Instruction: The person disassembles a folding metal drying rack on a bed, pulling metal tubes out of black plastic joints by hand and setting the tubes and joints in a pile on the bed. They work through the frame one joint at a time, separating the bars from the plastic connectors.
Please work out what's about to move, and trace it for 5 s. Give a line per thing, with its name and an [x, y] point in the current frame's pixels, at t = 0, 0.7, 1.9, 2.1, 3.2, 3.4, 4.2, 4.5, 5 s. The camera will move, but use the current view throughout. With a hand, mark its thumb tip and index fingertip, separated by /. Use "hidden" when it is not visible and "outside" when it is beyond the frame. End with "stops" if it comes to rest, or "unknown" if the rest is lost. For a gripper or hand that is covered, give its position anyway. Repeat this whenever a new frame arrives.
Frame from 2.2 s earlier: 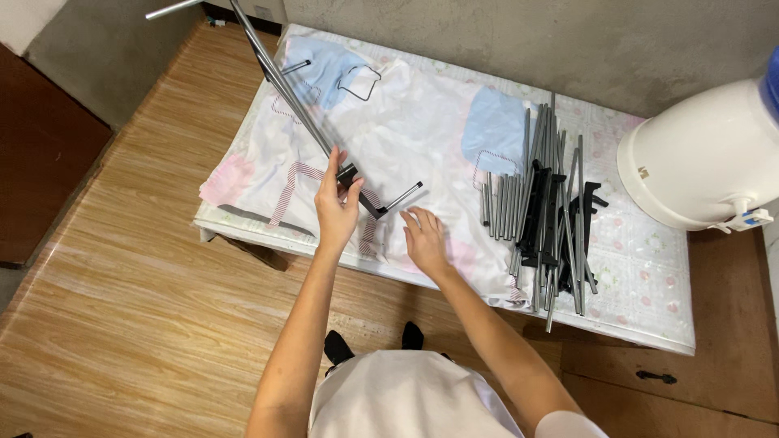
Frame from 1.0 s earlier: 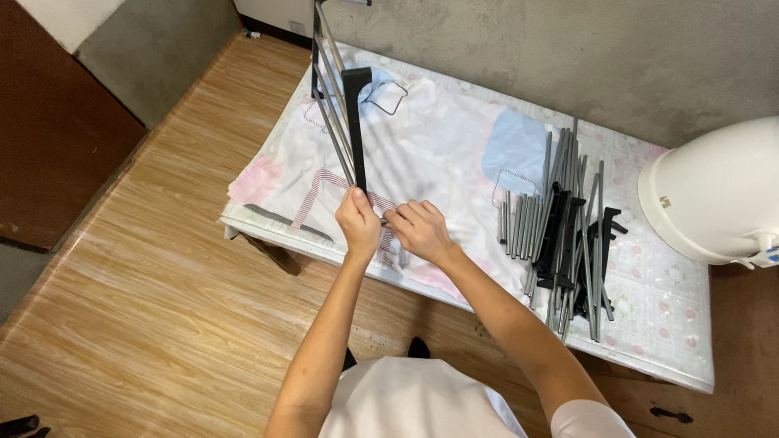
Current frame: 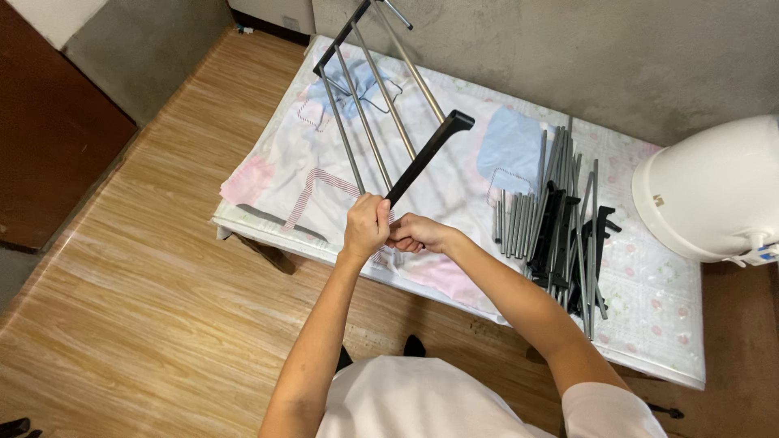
metal rack frame with black end bar: [377, 97] [352, 85] [360, 87] [351, 86] [316, 71] [315, 69] [307, 48] [302, 49] [320, 77]
short metal tube with black cap: [403, 237] [396, 228] [393, 229] [392, 223] [377, 217] [377, 219] [382, 206] [376, 213] [382, 221]
black plastic connector bar: [421, 162] [386, 140] [393, 150] [381, 143] [329, 139] [333, 140] [321, 129] [314, 134] [341, 143]
long silver metal tube: [364, 122] [344, 119] [348, 119] [343, 118] hidden hidden hidden hidden hidden
left hand: [384, 199]/[380, 212] [366, 188]/[369, 204] [367, 193]/[368, 208] [361, 190]/[363, 204] [327, 184]/[346, 204] [328, 184]/[349, 204] [320, 174]/[343, 192] [316, 179]/[342, 196] [332, 185]/[349, 204]
right hand: [389, 236]/[395, 247] [387, 227]/[384, 224] [379, 228]/[380, 237] [383, 222]/[382, 228] [366, 226]/[369, 212] [364, 223]/[372, 218] [363, 219]/[366, 205] [358, 217]/[360, 211] [364, 219]/[374, 234]

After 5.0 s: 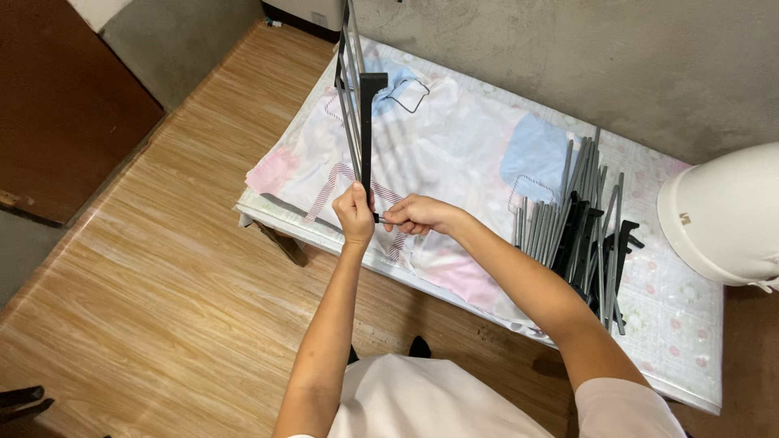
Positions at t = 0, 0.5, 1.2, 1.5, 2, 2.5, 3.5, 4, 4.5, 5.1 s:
metal rack frame with black end bar: [352, 73] [347, 63] [336, 43] [346, 77] [372, 107] [400, 112] [353, 104] [352, 106] [355, 99] [353, 99]
short metal tube with black cap: [402, 220] [405, 208] [420, 206] [442, 210] [461, 261] [510, 229] stops
black plastic connector bar: [366, 140] [362, 124] [340, 128] [372, 147] [434, 202] [452, 231] [422, 222] [416, 224] [415, 221] [421, 225]
left hand: [355, 180]/[370, 200] [356, 170]/[374, 193] [338, 169]/[361, 188] [375, 188]/[391, 201] [428, 223]/[431, 227] [428, 244]/[423, 244] [379, 163]/[397, 165] [380, 164]/[398, 166] [379, 158]/[396, 162] [380, 160]/[397, 159]
right hand: [382, 217]/[391, 233] [391, 214]/[394, 203] [412, 213]/[408, 207] [439, 212]/[438, 205] [451, 253]/[456, 244] [513, 207]/[518, 195] [407, 214]/[407, 206] [412, 217]/[405, 206] [414, 223]/[405, 204] [420, 215]/[406, 204]

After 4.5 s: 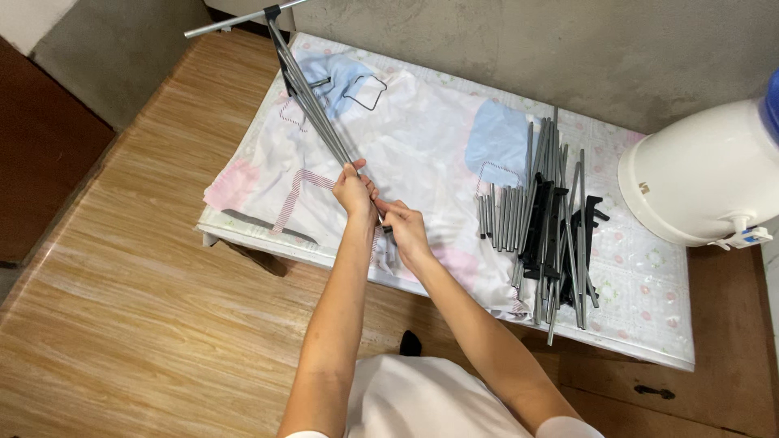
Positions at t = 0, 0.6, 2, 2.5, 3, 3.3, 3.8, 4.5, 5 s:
metal rack frame with black end bar: [312, 102] [309, 102] [372, 99] [330, 104] [344, 86] [343, 88] [354, 84] [373, 93] [396, 109]
black plastic connector bar: [388, 219] [394, 223] [417, 213] [401, 214] [399, 229] [404, 226] [418, 212] [433, 213] [438, 220]
long silver metal tube: hidden hidden [353, 122] [337, 139] [349, 130] [344, 145] [351, 131] [366, 130] [375, 136]
long silver metal tube: hidden hidden [335, 149] [331, 154] [316, 157] [325, 165] [326, 157] [333, 150] [350, 141]
left hand: [344, 160]/[362, 161] [346, 161]/[363, 159] [400, 169]/[379, 161] [370, 173]/[379, 166] [361, 160]/[374, 154] [374, 164]/[369, 158] [382, 185]/[392, 190] [394, 185]/[401, 195] [399, 189]/[406, 201]
right hand: [387, 221]/[376, 203] [392, 213]/[377, 203] [425, 200]/[423, 194] [390, 214]/[398, 201] [390, 213]/[382, 199] [410, 197]/[402, 200] [435, 182]/[419, 181] [407, 213]/[403, 213] [407, 216]/[404, 214]

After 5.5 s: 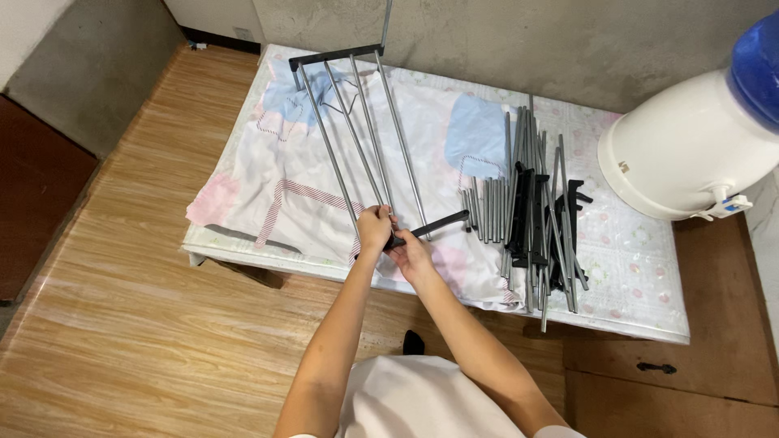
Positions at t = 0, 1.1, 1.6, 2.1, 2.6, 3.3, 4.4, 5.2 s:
black plastic connector bar: [420, 231] [418, 233] [419, 228] [414, 235] [416, 240] [416, 242] [424, 238] [506, 192]
long silver metal tube: [357, 144] [360, 139] [355, 139] [358, 141] [366, 142] [365, 149] [365, 161] [392, 125]
long silver metal tube: [331, 152] [330, 151] [329, 147] [327, 153] [330, 154] [330, 156] [337, 150] [340, 179]
left hand: [386, 201]/[393, 209] [386, 196]/[393, 209] [372, 180]/[386, 193] [372, 186]/[382, 200] [378, 188]/[387, 202] [377, 190]/[386, 203] [361, 194]/[374, 209] [382, 198]/[374, 188]
right hand: [395, 225]/[390, 224] [395, 223]/[391, 216] [398, 216]/[393, 222] [389, 226]/[388, 225] [392, 228]/[391, 223] [397, 231]/[395, 226] [377, 236]/[371, 227] [479, 212]/[461, 226]

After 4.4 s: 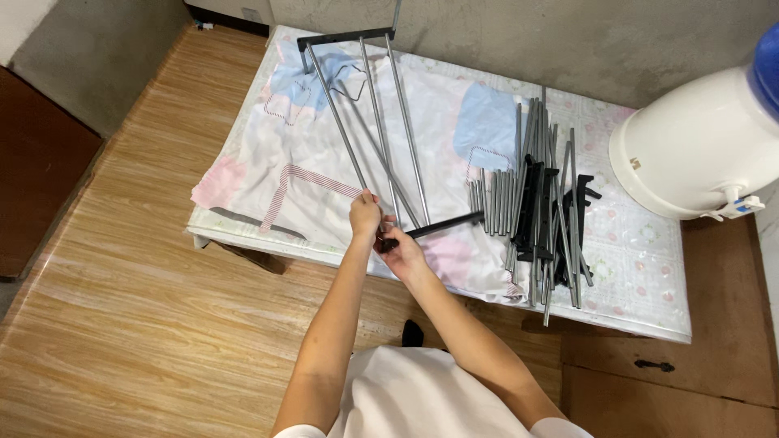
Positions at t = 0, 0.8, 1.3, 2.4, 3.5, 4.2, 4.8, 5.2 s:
black plastic connector bar: [428, 229] [514, 185] [417, 177] [415, 197] [413, 199] [411, 190] [425, 193] [429, 210]
long silver metal tube: [372, 148] [401, 112] [278, 240] [252, 261] [292, 292] [289, 275] [291, 268] [271, 246]
long silver metal tube: [344, 136] [346, 167] stops
left hand: [367, 182]/[379, 198] [388, 187]/[380, 177] [405, 207]/[397, 203] [411, 220]/[393, 224] [415, 218]/[408, 233] [414, 213]/[403, 228] [426, 215]/[409, 228] [423, 217]/[404, 222]
right hand: [382, 225]/[376, 216] [486, 205]/[467, 218] [425, 196]/[416, 213] [419, 192]/[418, 211] [411, 196]/[421, 215] [415, 195]/[419, 200] [424, 190]/[427, 202] [427, 200]/[417, 190]

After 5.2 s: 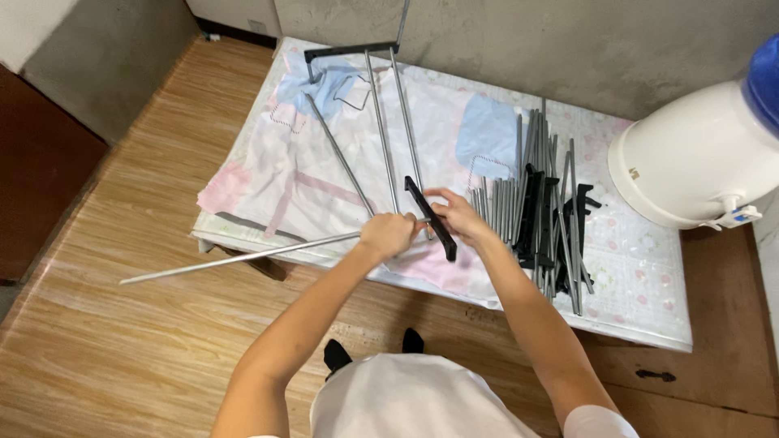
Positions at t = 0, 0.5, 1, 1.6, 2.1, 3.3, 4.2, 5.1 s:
black plastic connector bar: [431, 218] [430, 220] [428, 221] [461, 200] [471, 214] [507, 205] [512, 205] [525, 220]
long silver metal tube: [274, 252] [285, 241] [288, 245] [269, 247] [317, 264] [499, 203] [500, 196] hidden
left hand: [425, 224]/[406, 229] [417, 209]/[399, 214] [411, 209]/[396, 220] [394, 213]/[375, 216] [430, 224]/[418, 221] [474, 277]/[491, 271] [493, 241]/[487, 245] [371, 221]/[352, 210]
right hand: [429, 208]/[419, 197] [421, 195]/[426, 214] [422, 216]/[420, 194] [454, 188]/[454, 203] [463, 241]/[476, 227] [482, 228]/[491, 228] [485, 230]/[487, 219] [373, 231]/[365, 224]

